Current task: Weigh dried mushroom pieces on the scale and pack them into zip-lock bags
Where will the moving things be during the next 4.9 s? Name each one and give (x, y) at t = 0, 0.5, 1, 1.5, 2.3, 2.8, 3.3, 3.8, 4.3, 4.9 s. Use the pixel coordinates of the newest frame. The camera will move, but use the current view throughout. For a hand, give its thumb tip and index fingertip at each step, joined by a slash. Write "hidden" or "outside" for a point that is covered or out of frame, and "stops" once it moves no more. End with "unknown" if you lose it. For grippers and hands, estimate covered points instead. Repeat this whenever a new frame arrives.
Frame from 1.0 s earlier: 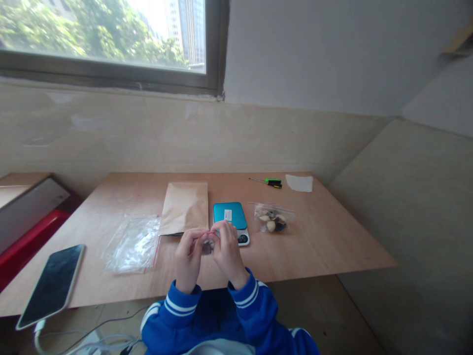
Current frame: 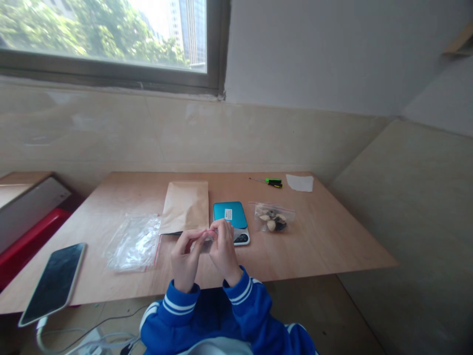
filled zip-lock bag of mushrooms: (205, 244) (203, 246) (206, 245) (200, 244) (206, 247) (205, 247) (200, 245) (199, 245) (203, 245) (260, 228)
left hand: (206, 237)/(205, 234) (199, 236)/(200, 233) (204, 238)/(206, 236) (193, 237)/(195, 235) (206, 239)/(207, 238) (200, 239)/(201, 237) (190, 235)/(192, 234) (177, 234)/(184, 236) (176, 231)/(183, 235) (196, 233)/(204, 237)
right hand: (214, 230)/(209, 235) (208, 233)/(206, 235) (213, 231)/(209, 237) (206, 235)/(205, 239) (217, 235)/(209, 243) (216, 234)/(210, 243) (213, 236)/(208, 240) (217, 236)/(210, 240) (226, 233)/(217, 236) (278, 213)/(275, 215)

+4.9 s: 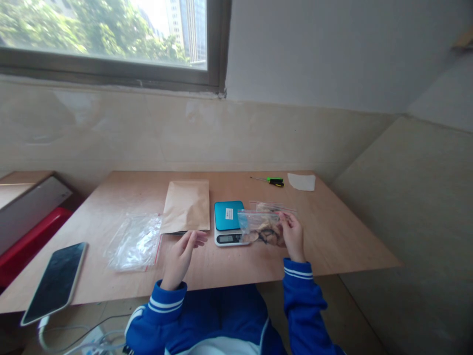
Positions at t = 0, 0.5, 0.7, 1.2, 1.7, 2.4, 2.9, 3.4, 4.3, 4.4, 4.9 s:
filled zip-lock bag of mushrooms: (261, 228) (276, 226) (273, 217) (271, 212) stops
large dried mushroom with pale stem: hidden hidden hidden hidden hidden hidden (207, 229) (240, 216) (224, 220) stops
left hand: (197, 233)/(205, 236) (177, 233)/(179, 225) (174, 232)/(180, 217) (182, 222)/(187, 215) (185, 219)/(189, 212) (186, 224)/(191, 218) (184, 219)/(189, 214) (182, 214)/(185, 210) (180, 222)/(182, 217) (180, 222)/(182, 218) (183, 227)/(186, 222)
right hand: (279, 213)/(276, 214) (270, 234)/(288, 226) (264, 225)/(278, 216) (205, 233)/(195, 231) (196, 226)/(190, 217) (189, 233)/(188, 227) (197, 233)/(198, 227) (245, 217)/(241, 214) (226, 222)/(224, 218) (227, 220)/(222, 219) (190, 236)/(183, 226)

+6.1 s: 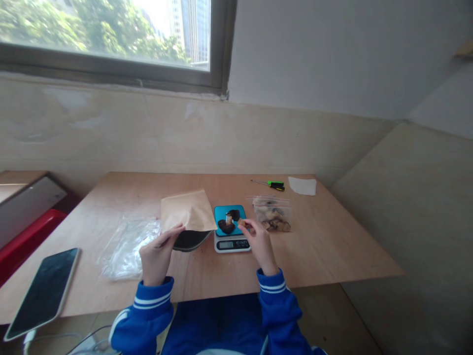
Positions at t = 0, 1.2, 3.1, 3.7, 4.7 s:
small dried mushroom piece: hidden hidden hidden (190, 245) (223, 211)
right hand: (239, 226)/(239, 224) (188, 255)/(172, 242) unknown

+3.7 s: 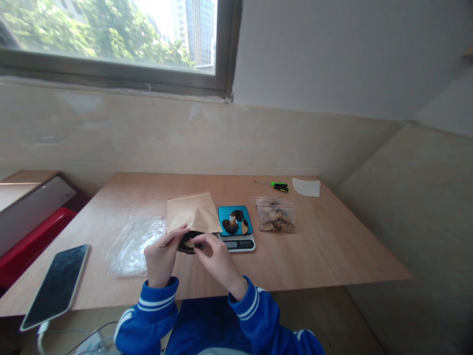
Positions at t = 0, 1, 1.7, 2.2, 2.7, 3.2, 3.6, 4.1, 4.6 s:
brown kraft paper pouch: (193, 215) (191, 205) (190, 207) (190, 207) (190, 207) (190, 207) (191, 203) (194, 203) (195, 207)
clear zip-lock bag: hidden hidden (137, 244) (141, 242) (152, 235) (133, 245) stops
small dried mushroom piece: (194, 244) (227, 211) stops
left hand: (183, 234)/(187, 231) (183, 230)/(188, 227) (163, 249)/(160, 249) (149, 245)/(145, 248) (153, 242)/(146, 240) (176, 237)/(178, 224) (179, 222)/(183, 217) (185, 216)/(187, 211) (187, 219)/(190, 215)
right hand: (195, 249)/(191, 244) (241, 208)/(239, 209) (261, 222)/(259, 230) (206, 245)/(204, 253) (195, 245)/(189, 243) (198, 249)/(190, 247) (212, 240)/(204, 240) (200, 225)/(183, 220) (199, 226)/(189, 225)

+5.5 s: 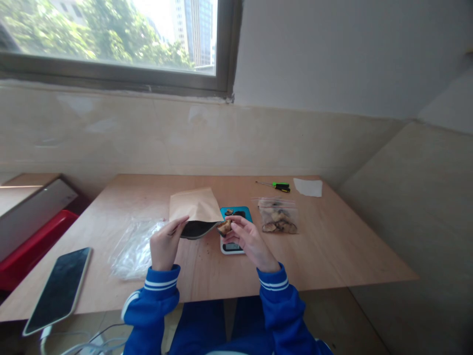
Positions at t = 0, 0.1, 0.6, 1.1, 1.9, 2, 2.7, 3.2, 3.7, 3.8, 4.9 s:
small dried mushroom piece: (228, 212) (228, 212) (228, 212) (231, 211) (235, 209) (236, 209) (273, 246) (278, 247) stops
round brown dried mushroom cap: (225, 228) (233, 224) (237, 207) (228, 212) (227, 218) stops
left hand: (184, 223)/(187, 218) (181, 225)/(185, 221) (174, 233)/(178, 229) (176, 235)/(179, 231) (175, 235)/(179, 231) (175, 235)/(179, 231) (175, 234)/(178, 230) (173, 237)/(176, 232) (162, 253)/(165, 244) (162, 253)/(165, 244) (139, 252)/(137, 253)
right hand: (232, 223)/(225, 219) (239, 222)/(235, 217) (238, 204)/(237, 202) (227, 208)/(223, 209) (234, 209)/(231, 210) (236, 208)/(233, 209) (277, 243)/(274, 243) (218, 228)/(213, 221) (213, 224)/(207, 215) (213, 224)/(207, 218) (224, 238)/(217, 239)

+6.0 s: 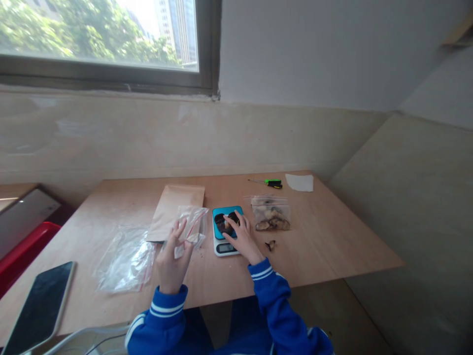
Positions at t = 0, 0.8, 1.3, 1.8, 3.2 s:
clear zip-lock bag: (190, 230) (198, 234) (206, 237) (204, 239) (197, 241)
large dried mushroom with pale stem: (228, 227) (231, 223) (211, 237) (208, 240) (201, 242)
dark dried mushroom piece: (234, 217) (249, 215) stops
tan and brown dried mushroom piece: hidden hidden (220, 237) (204, 255) (196, 254)
round brown dried mushroom cap: (220, 220) (220, 220) (220, 220) (220, 220) (199, 249)
left hand: (186, 241)/(186, 228) (193, 239)/(187, 249) (203, 240)/(199, 249) (194, 241)/(193, 251) (185, 240)/(182, 252)
right hand: (226, 234)/(225, 217) (229, 224)/(229, 219) (213, 239)/(212, 235) (225, 218)/(216, 216) (250, 219)/(245, 215)

